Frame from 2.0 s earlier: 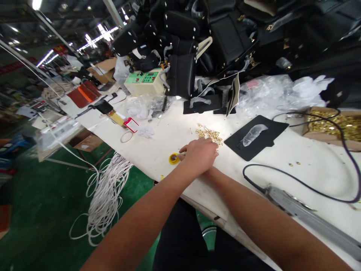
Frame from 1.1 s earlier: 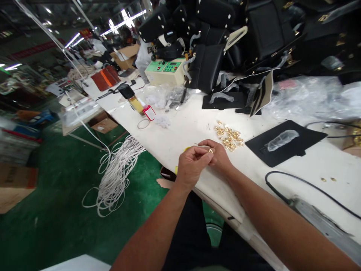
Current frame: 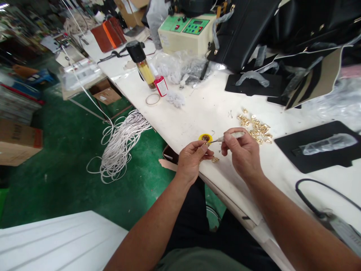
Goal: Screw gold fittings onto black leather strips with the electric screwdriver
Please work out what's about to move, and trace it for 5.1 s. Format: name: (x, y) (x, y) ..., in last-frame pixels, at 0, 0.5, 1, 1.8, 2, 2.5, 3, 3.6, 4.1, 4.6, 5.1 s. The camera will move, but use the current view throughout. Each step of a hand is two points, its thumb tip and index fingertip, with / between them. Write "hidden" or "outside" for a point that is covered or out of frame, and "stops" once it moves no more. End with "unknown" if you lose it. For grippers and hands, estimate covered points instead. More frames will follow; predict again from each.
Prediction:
small white-handled screwdriver: (227, 138) (227, 137) (227, 137) (288, 113) (292, 113) (289, 113) (227, 135) (218, 140) (218, 141) (223, 137) (220, 139)
gold clasp fitting: (207, 144) (208, 145) (210, 147) (209, 151) (209, 152) stops
left hand: (209, 145)/(205, 144) (210, 145)/(206, 144) (214, 148)/(210, 146) (230, 150)/(230, 146) (252, 144)/(243, 141) (252, 139)/(249, 139) (209, 146)/(205, 145) (204, 148)/(205, 145) (203, 148)/(204, 144) (200, 145)/(201, 142) (202, 145)/(202, 142)
right hand: (225, 135)/(226, 137) (224, 136)/(224, 137) (226, 132)/(227, 138) (295, 104)/(288, 116) (302, 104)/(293, 116) (295, 106)/(288, 114) (221, 134)/(223, 133) (211, 140)/(212, 138) (211, 141)/(211, 140) (218, 137)/(218, 134) (216, 138)/(217, 138)

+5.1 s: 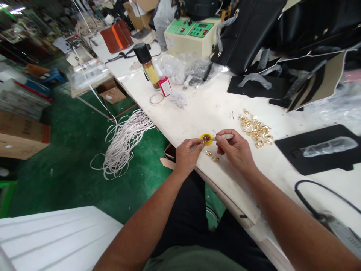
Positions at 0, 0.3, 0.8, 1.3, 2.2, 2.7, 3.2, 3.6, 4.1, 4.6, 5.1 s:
small white-handled screwdriver: (220, 138) (219, 138) (219, 140) (220, 139) (283, 107) (318, 99) (232, 133) (222, 140) (220, 142) stops
gold clasp fitting: (203, 142) (204, 141) (204, 142) (204, 143) (210, 152) (214, 158) stops
left hand: (202, 144)/(202, 141) (202, 145)/(203, 141) (202, 145)/(203, 141) (202, 146)/(205, 142) (249, 150)/(246, 148) (260, 144)/(259, 145) (207, 149)/(204, 143) (204, 150)/(201, 146) stops
right hand: (216, 136)/(217, 137) (215, 137)/(216, 138) (213, 139)/(214, 139) (216, 136)/(217, 138) (297, 98)/(282, 107) (349, 84)/(316, 98) (231, 129)/(229, 133) (219, 138)/(219, 139) (215, 139)/(217, 141) (212, 139)/(216, 143) (215, 137)/(217, 143)

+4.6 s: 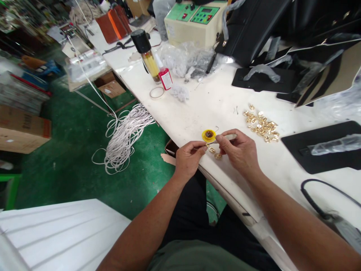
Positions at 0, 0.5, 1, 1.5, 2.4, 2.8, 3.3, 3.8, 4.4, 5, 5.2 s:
small white-handled screwdriver: (223, 139) (224, 139) (255, 120) (334, 96) (247, 120) (224, 133) (222, 136) (224, 134) (223, 133) (224, 135) (226, 133)
gold clasp fitting: hidden hidden hidden hidden (220, 148) (200, 137) (201, 136) (202, 132) (201, 129) (203, 135) (201, 133)
left hand: (207, 148)/(206, 144) (207, 147)/(206, 144) (205, 152)/(208, 151) (243, 146)/(243, 144) (231, 143)/(231, 143) (198, 138)/(200, 137) (200, 140)/(202, 138) (201, 136)/(203, 134) (198, 130)/(201, 130) (201, 135)/(203, 135) (200, 134)/(202, 133)
right hand: (216, 136)/(220, 139) (219, 134)/(221, 140) (259, 112)/(254, 123) outside/(335, 98) (247, 117)/(242, 119) (219, 132)/(218, 130) (217, 135)/(215, 134) (220, 135)/(219, 134) (219, 133)/(218, 131) (219, 135)/(218, 135) (221, 132)/(222, 131)

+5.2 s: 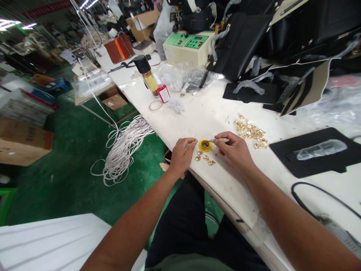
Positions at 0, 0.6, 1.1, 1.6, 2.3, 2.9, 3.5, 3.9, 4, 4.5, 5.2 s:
small white-handled screwdriver: (218, 141) (217, 137) (216, 138) (215, 139) (229, 132) (279, 105) (279, 108) (231, 131) (224, 137) (220, 138) (216, 141)
gold clasp fitting: hidden hidden hidden hidden hidden hidden hidden hidden (196, 150) (194, 141) (200, 144)
left hand: (195, 142)/(197, 141) (199, 143)/(200, 141) (199, 144)/(200, 142) (200, 145)/(200, 143) (193, 146)/(195, 148) (247, 150)/(242, 146) (262, 147)/(260, 146) (213, 161)/(214, 156) (197, 151)/(196, 146) (197, 141)/(194, 139) (202, 146)/(200, 144)
right hand: (213, 140)/(215, 139) (215, 136)/(215, 135) (213, 138)/(213, 137) (211, 139)/(212, 138) (229, 129)/(227, 131) (287, 102)/(280, 106) (285, 104)/(283, 109) (232, 129)/(233, 129) (224, 134)/(225, 134) (221, 136)/(223, 136) (213, 140)/(215, 139)

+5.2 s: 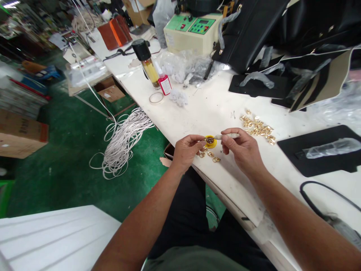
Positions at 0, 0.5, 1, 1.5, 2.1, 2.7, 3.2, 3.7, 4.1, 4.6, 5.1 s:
small white-handled screwdriver: (224, 137) (224, 137) (224, 137) (225, 137) (245, 126) (302, 103) (313, 102) (243, 127) (231, 133) (226, 136) (224, 137)
gold clasp fitting: (205, 140) (206, 140) (206, 141) (208, 143) (209, 158) hidden hidden hidden hidden hidden hidden
gold clasp fitting: hidden hidden hidden hidden hidden hidden hidden (198, 138) (202, 139) (205, 143) (205, 142)
left hand: (208, 142)/(205, 140) (208, 142)/(205, 140) (209, 142)/(205, 139) (210, 144)/(207, 142) (210, 160)/(212, 161) unknown
right hand: (221, 137)/(222, 135) (219, 138)/(220, 137) (220, 137)/(221, 136) (222, 134)/(223, 136) (247, 121)/(244, 126) (323, 91)/(301, 103) (336, 89)/(318, 101) (248, 120)/(244, 125) (232, 129)/(231, 132) (226, 133)/(226, 135) (222, 135)/(221, 136)

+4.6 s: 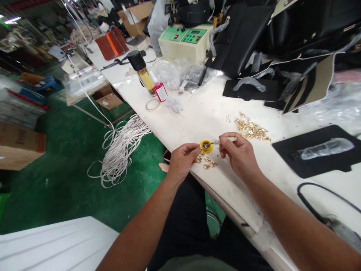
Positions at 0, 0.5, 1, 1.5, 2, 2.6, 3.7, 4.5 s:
gold clasp fitting: hidden hidden hidden hidden hidden hidden (250, 127) (195, 140)
left hand: (204, 149)/(201, 148) (204, 149)/(201, 148) (204, 149)/(201, 148) (205, 152)/(203, 150) (196, 155)/(196, 155) (196, 157)/(195, 155) (248, 132)/(249, 131) (199, 139)/(193, 139)
right hand: (221, 138)/(221, 140) (217, 141)/(217, 141) (215, 142)/(216, 143) (216, 140)/(215, 139) (214, 143)/(215, 141) (214, 144)/(214, 145) (218, 143)/(215, 143) (222, 138)/(221, 136)

